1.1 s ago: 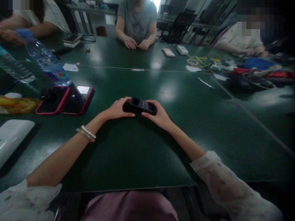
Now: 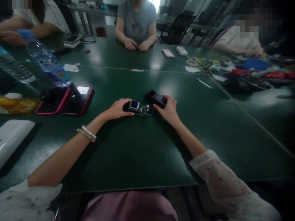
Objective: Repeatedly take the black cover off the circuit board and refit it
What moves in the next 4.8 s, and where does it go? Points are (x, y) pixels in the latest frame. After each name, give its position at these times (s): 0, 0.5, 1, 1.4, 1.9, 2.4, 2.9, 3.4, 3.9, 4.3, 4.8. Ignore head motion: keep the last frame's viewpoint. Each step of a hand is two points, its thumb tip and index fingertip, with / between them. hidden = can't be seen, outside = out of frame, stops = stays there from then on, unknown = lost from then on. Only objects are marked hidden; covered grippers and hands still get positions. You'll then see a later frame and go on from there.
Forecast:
black plastic cover: (156, 99) (157, 96) (143, 107) (141, 109) (141, 110) (141, 111) (141, 112) (141, 112) (140, 112) (140, 107) (147, 102)
left hand: (134, 115)/(135, 102) (134, 115)/(135, 103) (135, 116)/(134, 96) (134, 107)/(136, 101) (135, 109)/(136, 102) (134, 104)/(137, 102) (135, 108)/(137, 103) (135, 107)/(137, 101) (135, 105)/(137, 102) (133, 101)/(136, 100) (136, 116)/(135, 97)
right hand: (154, 106)/(161, 96) (155, 102)/(162, 93) (143, 115)/(145, 102) (142, 118)/(143, 105) (146, 111)/(145, 104) (144, 112)/(144, 104) (144, 113)/(146, 104) (144, 114)/(145, 105) (143, 112)/(143, 107) (146, 107)/(144, 105) (146, 108)/(151, 99)

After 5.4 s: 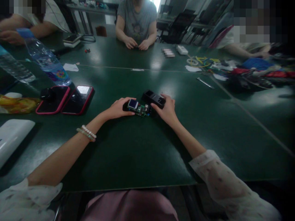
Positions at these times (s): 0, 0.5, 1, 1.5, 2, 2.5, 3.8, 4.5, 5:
black plastic cover: (154, 100) (154, 98) (141, 107) (140, 111) (141, 111) (140, 111) (158, 95) (152, 101) (155, 95)
left hand: (134, 114)/(136, 100) (134, 114)/(136, 100) (136, 113)/(135, 96) (135, 105)/(136, 101) (136, 108)/(136, 101) (135, 108)/(136, 103) (133, 103)/(134, 98) stops
right hand: (152, 105)/(159, 94) (153, 104)/(159, 94) (143, 116)/(144, 102) (143, 117)/(143, 106) (144, 113)/(145, 104) (144, 114)/(144, 106) (157, 100)/(165, 91) (153, 102)/(159, 95) (156, 101)/(162, 92)

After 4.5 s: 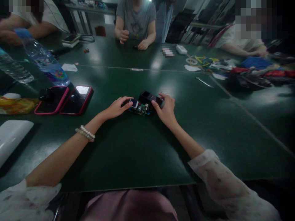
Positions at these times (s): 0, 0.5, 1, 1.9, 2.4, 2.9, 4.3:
black plastic cover: (151, 101) (154, 95) (140, 107) (140, 110) (140, 110) (141, 106) (155, 98)
left hand: (132, 103)/(134, 99) (131, 102)/(133, 99) (129, 98)/(133, 99) (133, 105)/(135, 102) (133, 104)/(135, 102) (134, 106)/(134, 98) (133, 114)/(134, 99)
right hand: (152, 102)/(158, 94) (155, 101)/(161, 91) (142, 115)/(144, 103) (144, 111)/(143, 104) (144, 110)/(142, 105) (142, 112)/(144, 100) (154, 103)/(159, 93)

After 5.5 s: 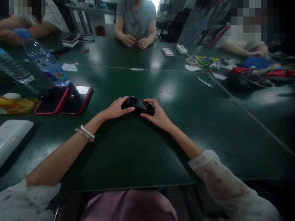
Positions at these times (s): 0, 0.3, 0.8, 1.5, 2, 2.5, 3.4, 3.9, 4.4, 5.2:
black plastic cover: (141, 106) (140, 106) (139, 109) (139, 110) (139, 110) (139, 110) (142, 105) (159, 96) (158, 96) (143, 104)
left hand: (135, 108)/(133, 99) (133, 105)/(134, 99) (132, 103)/(135, 101) (133, 104)/(135, 102) (133, 106)/(135, 103) (133, 105)/(135, 103) (129, 98)/(132, 98) (133, 110)/(132, 98) (133, 114)/(134, 98) (134, 115)/(132, 98)
right hand: (142, 115)/(144, 101) (141, 116)/(142, 102) (140, 117)/(141, 103) (142, 114)/(140, 105) (142, 114)/(141, 106) (142, 113)/(141, 105) (143, 111)/(145, 100) (159, 100)/(165, 94) (155, 102)/(165, 89) (144, 114)/(145, 98)

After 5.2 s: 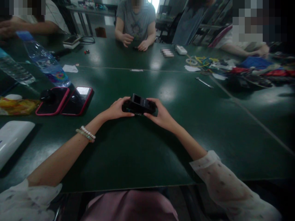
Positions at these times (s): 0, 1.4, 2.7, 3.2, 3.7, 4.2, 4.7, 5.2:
black plastic cover: (143, 105) (140, 111) (141, 107) (154, 94) (159, 97) (158, 95) (143, 104) (140, 108)
left hand: (134, 116)/(133, 99) (134, 107)/(135, 101) (131, 100)/(134, 99) (133, 109)/(133, 98) (133, 115)/(135, 98) (133, 115)/(134, 98) (133, 115)/(133, 99) (131, 102)/(134, 98)
right hand: (145, 114)/(145, 99) (143, 115)/(141, 106) (142, 114)/(144, 102) (155, 100)/(160, 91) (157, 101)/(168, 90) (157, 101)/(163, 92) (145, 113)/(146, 98) (144, 116)/(140, 102)

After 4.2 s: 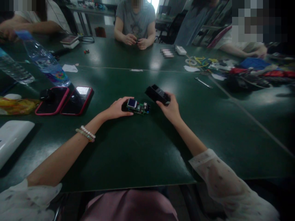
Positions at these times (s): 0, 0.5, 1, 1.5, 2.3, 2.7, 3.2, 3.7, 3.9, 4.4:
black plastic cover: (158, 95) (143, 104) (140, 108) (139, 110) (140, 111) (139, 109) (140, 106) (154, 94) (159, 95) (157, 99)
left hand: (133, 115)/(134, 98) (133, 115)/(133, 99) (131, 102)/(134, 98) (134, 107)/(135, 100) (135, 108)/(135, 102) (134, 106)/(135, 100) (135, 113)/(134, 98) (132, 113)/(135, 99) stops
right hand: (156, 101)/(163, 92) (145, 113)/(146, 98) (144, 116)/(140, 102) (143, 113)/(142, 103) (143, 113)/(140, 106) (143, 112)/(141, 106) (142, 112)/(143, 100) (156, 99)/(161, 91) (159, 98)/(166, 92) (156, 101)/(165, 91)

